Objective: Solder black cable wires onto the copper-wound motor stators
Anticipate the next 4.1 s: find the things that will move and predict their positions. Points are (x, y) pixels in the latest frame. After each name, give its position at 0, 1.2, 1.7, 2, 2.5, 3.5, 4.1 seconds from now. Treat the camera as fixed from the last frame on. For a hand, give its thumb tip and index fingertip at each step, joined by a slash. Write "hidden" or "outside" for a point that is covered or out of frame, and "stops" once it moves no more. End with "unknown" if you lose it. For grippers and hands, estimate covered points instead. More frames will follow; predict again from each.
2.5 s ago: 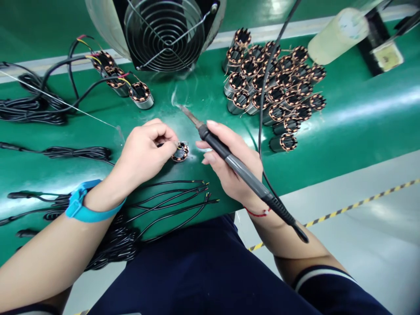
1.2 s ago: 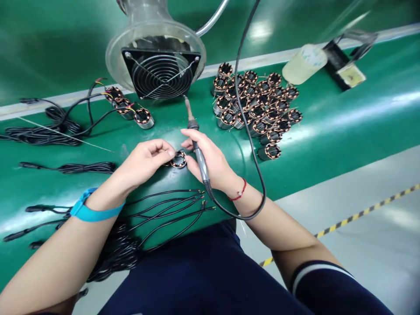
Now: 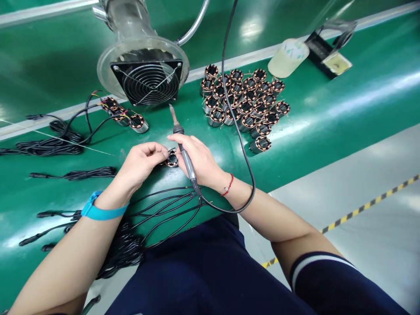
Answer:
soldering iron: (185, 157) (186, 155) (193, 151) (188, 154) (185, 161) (192, 150) (203, 151)
copper-wound motor stator: (172, 158) (172, 160) (173, 158) (174, 158) (177, 172) (178, 163) (130, 134)
bundled black cable: (91, 174) (98, 165) (95, 171) (88, 174) (97, 159) (86, 161) (43, 167)
left hand: (170, 155)/(168, 155) (172, 152)/(171, 153) (173, 148)/(172, 152) (164, 156)/(163, 159) (168, 159)/(177, 159) (174, 153)/(175, 165) (101, 116)/(117, 119)
right hand: (181, 155)/(166, 139) (180, 151)/(168, 144) (191, 151)/(177, 132) (181, 158)/(171, 136) (176, 161)/(164, 147) (179, 150)/(174, 130) (187, 148)/(182, 132)

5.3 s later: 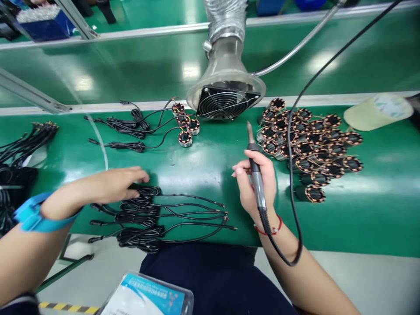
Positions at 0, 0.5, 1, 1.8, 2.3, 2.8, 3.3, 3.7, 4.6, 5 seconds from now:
soldering iron: (257, 179) (303, 188) (331, 196) (292, 195) (314, 187) (254, 167) (240, 169) (245, 168) (232, 175) (240, 170)
copper-wound motor stator: hidden hidden hidden hidden hidden (246, 156) (222, 158) (223, 160) (224, 168) (225, 164)
bundled black cable: (143, 192) (146, 178) (147, 175) (147, 175) (152, 175) (135, 176) stops
bundled black cable: (138, 202) (142, 187) (141, 185) (141, 185) (153, 187) (127, 184) stops
left hand: (140, 190)/(149, 183) (139, 186)/(144, 175) (125, 245)/(130, 220) (132, 221)/(133, 215) (157, 193)/(159, 182) (213, 174)/(214, 174) (219, 167)/(216, 159) (218, 168)/(221, 157) (218, 171)/(223, 162) (219, 172)/(225, 157)
right hand: (237, 171)/(243, 153) (278, 169)/(292, 150) (302, 182)/(314, 163) (271, 183)/(277, 168) (292, 172)/(291, 159) (247, 163)/(241, 149) (226, 168)/(229, 151) (239, 165)/(238, 148) (223, 169)/(221, 154) (236, 168)/(228, 153)

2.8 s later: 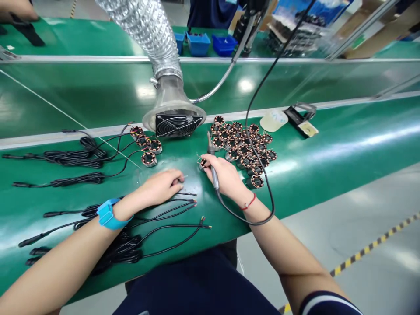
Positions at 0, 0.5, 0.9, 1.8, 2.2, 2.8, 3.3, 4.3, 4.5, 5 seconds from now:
soldering iron: (213, 171) (203, 175) (207, 173) (198, 182) (203, 176) (203, 168) (199, 179) (216, 177) (219, 182) (215, 185)
copper-wound motor stator: (204, 164) (186, 170) (185, 173) (186, 178) (189, 174) (188, 177) (188, 176) (194, 174) stops
left hand: (182, 184)/(183, 184) (186, 178)/(182, 171) (185, 179)/(186, 168) (186, 181)/(189, 172) (187, 181)/(190, 167) (186, 182)/(192, 171) (180, 179)/(180, 179) (182, 193)/(179, 195) (184, 185)/(180, 186) (183, 181)/(180, 185)
right hand: (207, 169)/(200, 158) (192, 177)/(191, 161) (202, 172)/(198, 158) (189, 178)/(185, 165) (199, 175)/(191, 164) (190, 168)/(188, 154) (186, 184)/(190, 165) (201, 177)/(206, 156) (204, 177)/(206, 160) (196, 180)/(204, 163)

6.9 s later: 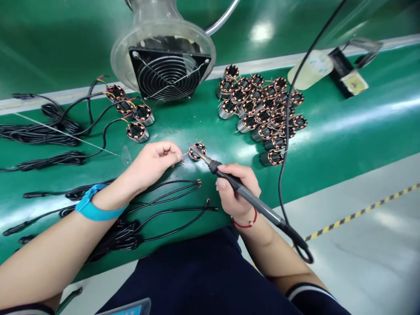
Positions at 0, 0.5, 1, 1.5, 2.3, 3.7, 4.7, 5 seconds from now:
soldering iron: (246, 192) (245, 196) (245, 195) (225, 176) (202, 165) (206, 163) (261, 197) (261, 197)
bundled black cable: (82, 192) (81, 191) (81, 190) (80, 192) (77, 194) (89, 193) (93, 190) (94, 190)
left hand: (183, 156)/(180, 160) (183, 155)/(180, 158) (183, 154)/(180, 158) (182, 153)/(180, 156) (179, 151)/(175, 154) (190, 156)/(192, 161) (193, 152)/(192, 159) (193, 152)/(192, 159)
right hand: (216, 179)/(218, 169) (214, 182)/(214, 173) (216, 182)/(219, 171) (203, 165)/(196, 143) (189, 161)/(181, 143) (198, 162)/(193, 136) (229, 185)/(233, 175) (231, 184)/(233, 174)

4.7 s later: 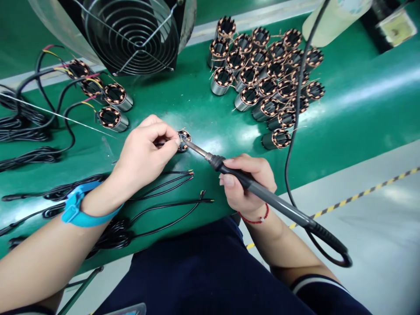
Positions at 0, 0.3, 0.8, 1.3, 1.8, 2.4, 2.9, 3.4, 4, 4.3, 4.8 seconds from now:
soldering iron: (259, 190) (259, 189) (236, 171) (200, 156) (207, 142) (226, 146) (260, 175) (258, 174) (241, 165) (241, 157) (208, 138)
bundled black cable: (66, 190) (67, 190) (63, 192) (52, 196) (44, 195) (54, 193) (65, 188) (67, 185) (70, 183) (69, 182) (65, 182)
left hand: (179, 138)/(178, 147) (178, 139)/(178, 147) (176, 139)/(179, 145) (174, 139)/(176, 142) (174, 137)/(178, 141) (169, 133)/(175, 139) (170, 132)/(176, 138) (170, 130)/(176, 135) stops
right hand: (221, 176)/(225, 164) (223, 175)/(225, 163) (207, 156)/(200, 128) (189, 148)/(176, 119) (185, 138)/(176, 102) (205, 134)/(200, 103) (220, 161)/(221, 146) (218, 160)/(222, 145) (216, 157)/(217, 136) (210, 149)/(208, 120) (191, 132)/(181, 103)

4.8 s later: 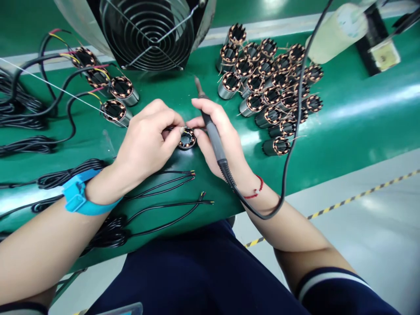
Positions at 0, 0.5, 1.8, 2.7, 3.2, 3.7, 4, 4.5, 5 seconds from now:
soldering iron: (215, 140) (212, 138) (201, 149) (206, 147) (197, 157) (206, 150) (204, 148) (208, 148) (212, 150)
copper-wound motor stator: (186, 138) (183, 145) (179, 148) (183, 150) (182, 162) (187, 152) (185, 152) (184, 154) (183, 155)
bundled black cable: (66, 175) (57, 184) (44, 192) (32, 193) (60, 180) (49, 190) stops
left hand: (180, 128)/(184, 134) (178, 132)/(180, 137) (176, 141)/(171, 143) (176, 148)/(176, 150) (174, 152)/(186, 152) (179, 143)/(176, 148) (179, 143)/(178, 147) (176, 144)/(175, 148) (177, 146)/(177, 150)
right hand: (198, 132)/(191, 103) (189, 131)/(189, 107) (192, 146)/(180, 127) (190, 143)/(186, 117) (183, 149)/(171, 128) (190, 145)/(183, 121) (189, 146)/(184, 120) stops

